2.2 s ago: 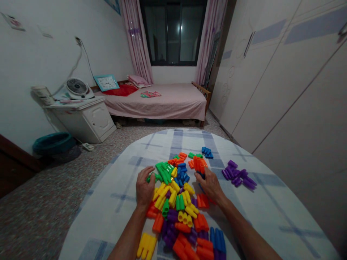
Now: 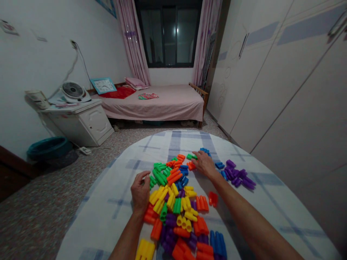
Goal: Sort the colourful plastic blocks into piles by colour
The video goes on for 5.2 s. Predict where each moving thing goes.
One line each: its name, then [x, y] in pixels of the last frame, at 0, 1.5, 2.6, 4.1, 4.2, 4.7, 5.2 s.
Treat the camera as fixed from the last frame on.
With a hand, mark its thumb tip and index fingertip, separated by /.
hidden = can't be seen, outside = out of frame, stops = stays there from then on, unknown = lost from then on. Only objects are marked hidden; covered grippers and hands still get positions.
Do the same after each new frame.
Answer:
small green block: [195, 157] [212, 189] stops
small green block: [189, 157] [175, 159] stops
left hand: [148, 176]/[150, 173] [148, 178]/[151, 174] [149, 177]/[152, 174] [159, 172]/[161, 165] [162, 172]/[163, 164] [160, 168]/[160, 161] [163, 164]/[164, 160]
right hand: [193, 159]/[193, 153] [220, 195]/[210, 184] [193, 166]/[197, 159] [218, 185]/[216, 178] stops

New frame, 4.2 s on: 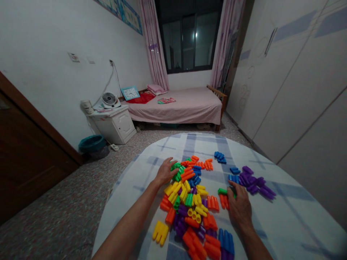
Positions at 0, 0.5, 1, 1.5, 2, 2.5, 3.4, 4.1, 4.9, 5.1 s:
small green block: [189, 159] [189, 159] [189, 159] [189, 159] [191, 161] [168, 158] hidden hidden hidden hidden
green tube block: hidden [177, 164] [178, 161] [173, 154] [162, 159] stops
small orange block: hidden [185, 155] [185, 155] [185, 155] [185, 155] [185, 155] [180, 156] [187, 153] [176, 152] [176, 152]
small orange block: [195, 159] [195, 159] [195, 159] [195, 159] [195, 159] [195, 159] [195, 159] [195, 159] [197, 158] [181, 149]
left hand: [177, 170]/[177, 163] [174, 167]/[175, 161] [178, 164]/[179, 160] [172, 156]/[174, 151] [189, 163]/[193, 161] [168, 160]/[168, 157] [178, 161]/[179, 157] [187, 156]/[188, 150] [193, 155]/[194, 150] [206, 168]/[205, 158]

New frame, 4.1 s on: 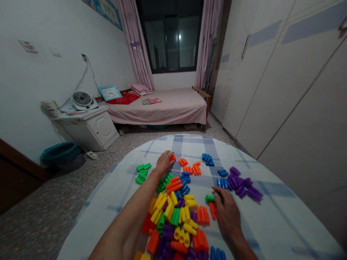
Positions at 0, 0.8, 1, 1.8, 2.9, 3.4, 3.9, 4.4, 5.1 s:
wide green block: [149, 190] [149, 190] [149, 190] [149, 190] [149, 190] [149, 190] [149, 190] [147, 188] [144, 177]
small orange block: [172, 158] [161, 156] stops
small orange block: [183, 162] [183, 162] [166, 153] stops
cluster of orange blocks: [193, 169] [193, 169] [195, 169] [197, 168] [176, 158] stops
left hand: [174, 161]/[174, 153] [180, 160]/[181, 153] [193, 173]/[192, 162] [195, 167]/[196, 161] [158, 159]/[159, 154] [144, 173]/[147, 168] [140, 176]/[144, 170] [149, 179]/[150, 176] [148, 182]/[152, 176]

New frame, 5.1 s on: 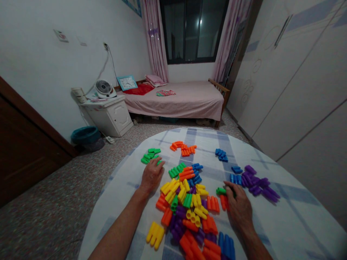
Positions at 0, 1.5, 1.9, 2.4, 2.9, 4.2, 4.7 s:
wide green block: [159, 163] hidden hidden [151, 169] stops
green tube block: [180, 168] [169, 163] [166, 163] stops
blue tube block: [197, 167] [197, 167] [197, 167] [197, 167] [195, 171] [211, 155] [211, 154]
left hand: [162, 168]/[166, 164] [164, 167]/[166, 165] [167, 166]/[169, 160] [175, 169]/[175, 167] stops
right hand: [228, 187]/[224, 184] [228, 187]/[224, 183] [228, 187]/[224, 183] [225, 187]/[222, 181] [196, 179]/[188, 165] [208, 163]/[205, 160] [195, 173]/[191, 166]

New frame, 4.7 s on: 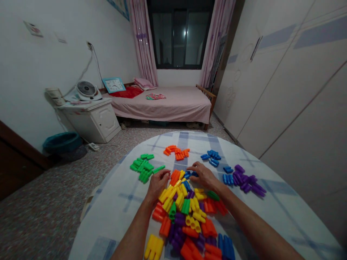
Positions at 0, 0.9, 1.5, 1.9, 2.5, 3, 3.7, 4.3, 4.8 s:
blue tube block: [192, 174] [197, 165] [199, 161] stops
long orange block: [175, 177] [175, 177] [176, 176] [176, 176] [177, 176] [178, 154] [175, 154] stops
yellow tube block: [165, 194] [165, 194] [165, 194] [165, 194] [165, 194] [165, 194] [167, 188] [168, 183] [144, 195]
left hand: [169, 174]/[171, 172] [169, 174]/[171, 172] [175, 180]/[174, 173] [175, 181]/[174, 173] [179, 180]/[174, 176] [176, 157]/[173, 149] [173, 200]/[173, 181] [170, 186]/[170, 184] [144, 196]/[142, 189]
right hand: [191, 177]/[187, 170] [199, 169]/[195, 167] [183, 175]/[178, 172] [182, 176]/[177, 171] [227, 193]/[222, 185] [229, 192]/[224, 185] [227, 192]/[222, 186] stops

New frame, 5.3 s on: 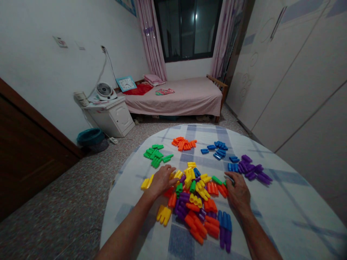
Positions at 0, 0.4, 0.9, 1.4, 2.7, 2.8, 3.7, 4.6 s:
yellow tube block: [176, 176] [176, 175] [164, 179] [149, 175] [159, 178] [159, 179] [151, 175] [151, 175]
left hand: [177, 179]/[177, 170] [180, 176]/[180, 173] [163, 173]/[162, 172] [168, 176]/[169, 180] [161, 186]/[164, 174] [161, 184]/[163, 174] [191, 185]/[189, 180] [194, 168]/[197, 162]

